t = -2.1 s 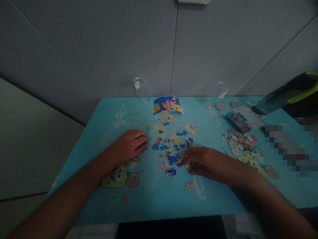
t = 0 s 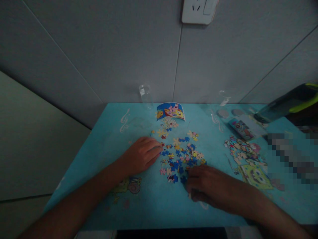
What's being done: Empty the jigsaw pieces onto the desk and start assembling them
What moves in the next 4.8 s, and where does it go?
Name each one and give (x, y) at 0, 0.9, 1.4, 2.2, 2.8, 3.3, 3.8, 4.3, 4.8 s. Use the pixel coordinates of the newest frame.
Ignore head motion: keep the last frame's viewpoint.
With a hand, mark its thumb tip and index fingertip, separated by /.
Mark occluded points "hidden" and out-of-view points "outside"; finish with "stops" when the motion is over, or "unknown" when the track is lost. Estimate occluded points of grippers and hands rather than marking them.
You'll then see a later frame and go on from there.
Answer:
left hand: (158, 155)/(163, 151) (158, 158)/(165, 153) (159, 162)/(169, 155) (159, 165)/(167, 158) (159, 163)/(165, 157) stops
right hand: (194, 197)/(193, 199) (203, 143)/(200, 143) (199, 159)/(198, 156) (203, 149)/(200, 150) (198, 152)/(193, 149) (198, 156)/(198, 155) (189, 152)/(185, 147) (193, 157)/(192, 158) (190, 145)/(189, 146)

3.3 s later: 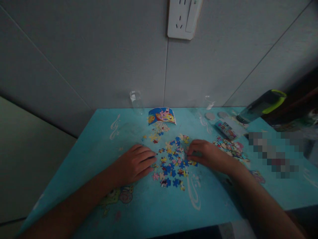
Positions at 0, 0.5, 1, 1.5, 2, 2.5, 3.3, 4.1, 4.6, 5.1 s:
left hand: (151, 167)/(158, 161) (152, 168)/(159, 162) (151, 167)/(158, 162) (152, 167)/(158, 161) (152, 168)/(158, 163) (151, 167)/(158, 162) (140, 150)/(144, 142) (144, 154)/(149, 143) (145, 154)/(149, 147) (143, 152)/(149, 145)
right hand: (189, 157)/(189, 157) (181, 154)/(177, 149) (184, 159)/(184, 160) (182, 147)/(181, 148) (181, 144)/(177, 139) (181, 146)/(178, 145) (195, 147)/(195, 147) (189, 150)/(186, 149) (191, 151)/(190, 152) (195, 145)/(191, 145)

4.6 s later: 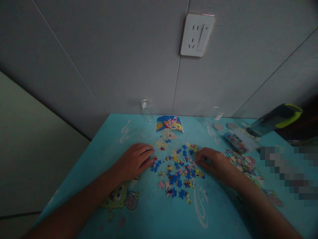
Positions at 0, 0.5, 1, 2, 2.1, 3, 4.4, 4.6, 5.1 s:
heap of colourful jigsaw pieces: (181, 171) (181, 171) (181, 171) (181, 171) (181, 171) (174, 178) (172, 178) (173, 177) (180, 175)
left hand: (152, 161)/(156, 153) (150, 158)/(156, 152) (150, 158)/(155, 153) (147, 155)/(152, 151) (147, 156)/(153, 151) (153, 169)/(161, 152) (170, 138)/(175, 134) (168, 136)/(172, 134) (160, 138)/(160, 139)
right hand: (198, 162)/(198, 163) (203, 155)/(198, 155) (198, 162)/(195, 164) (199, 158)/(197, 159) (199, 158)/(198, 159) (178, 171)/(173, 153) (178, 189)/(168, 170) (179, 190)/(168, 171) (194, 149)/(190, 143)

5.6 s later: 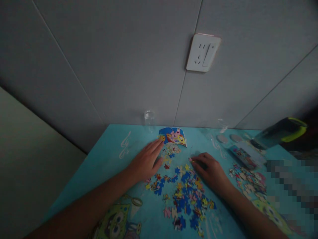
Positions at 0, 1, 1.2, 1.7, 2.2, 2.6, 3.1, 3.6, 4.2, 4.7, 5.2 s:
left hand: (162, 159)/(166, 144) (160, 160)/(165, 148) (160, 160)/(165, 147) (161, 160)/(165, 148) (160, 158)/(164, 147) (161, 158)/(166, 150) (156, 148)/(162, 145) (153, 149)/(160, 143) (152, 147)/(157, 143) (153, 148)/(157, 143) (148, 144)/(152, 141)
right hand: (194, 162)/(191, 160) (196, 162)/(191, 161) (196, 162)/(191, 158) (194, 165)/(191, 163) (203, 168)/(195, 165) (202, 170)/(195, 167) (202, 170)/(196, 167) (202, 170)/(197, 167) (201, 171)/(197, 168) (201, 171)/(197, 168) (188, 181)/(183, 172)

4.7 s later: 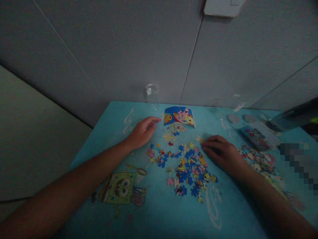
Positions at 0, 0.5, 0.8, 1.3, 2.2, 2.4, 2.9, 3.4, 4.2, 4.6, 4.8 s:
blue jigsaw piece: hidden hidden hidden hidden hidden (171, 142) (171, 142) (143, 139) hidden hidden hidden
blue and red jigsaw piece: hidden hidden hidden hidden (146, 142) (142, 138) (143, 136) hidden hidden hidden hidden
left hand: (156, 125)/(161, 121) (151, 121)/(155, 118) (152, 133)/(154, 132) (150, 150)/(155, 145) (147, 146)/(146, 146) (144, 141)/(141, 141) (143, 139)/(147, 135) (138, 135)/(141, 132) (150, 159)/(156, 155) (154, 156)/(155, 151) (149, 155)/(147, 148)
right hand: (206, 149)/(201, 146) (191, 158)/(187, 149) (191, 157)/(189, 153) (192, 152)/(190, 152) (174, 145)/(171, 141) (174, 145)/(171, 141) (174, 145)/(174, 142) (145, 140)/(144, 138) (160, 150)/(159, 145) (158, 151)/(157, 147) (154, 154)/(153, 151)

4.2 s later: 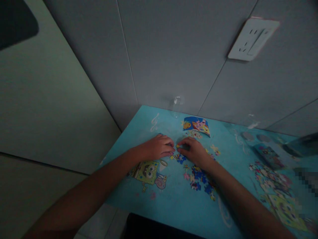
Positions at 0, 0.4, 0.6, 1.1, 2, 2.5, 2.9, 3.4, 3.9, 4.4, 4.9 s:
left hand: (171, 154)/(175, 152) (174, 153)/(174, 149) (171, 151)/(169, 145) (169, 163)/(165, 156) (167, 160)/(172, 152) (172, 161)/(177, 160) (170, 166)/(170, 161) (174, 150)/(176, 146) (173, 145)/(171, 146) (163, 135)/(161, 135) (163, 135)/(162, 132)
right hand: (179, 149)/(178, 145) (178, 149)/(176, 146) (175, 151)/(173, 149) (173, 154)/(172, 151) (183, 148)/(179, 149) (197, 147)/(193, 149) (195, 141)/(192, 137) (193, 143)/(192, 143) (190, 152)/(184, 146) (221, 154)/(218, 150) (220, 155)/(220, 155)

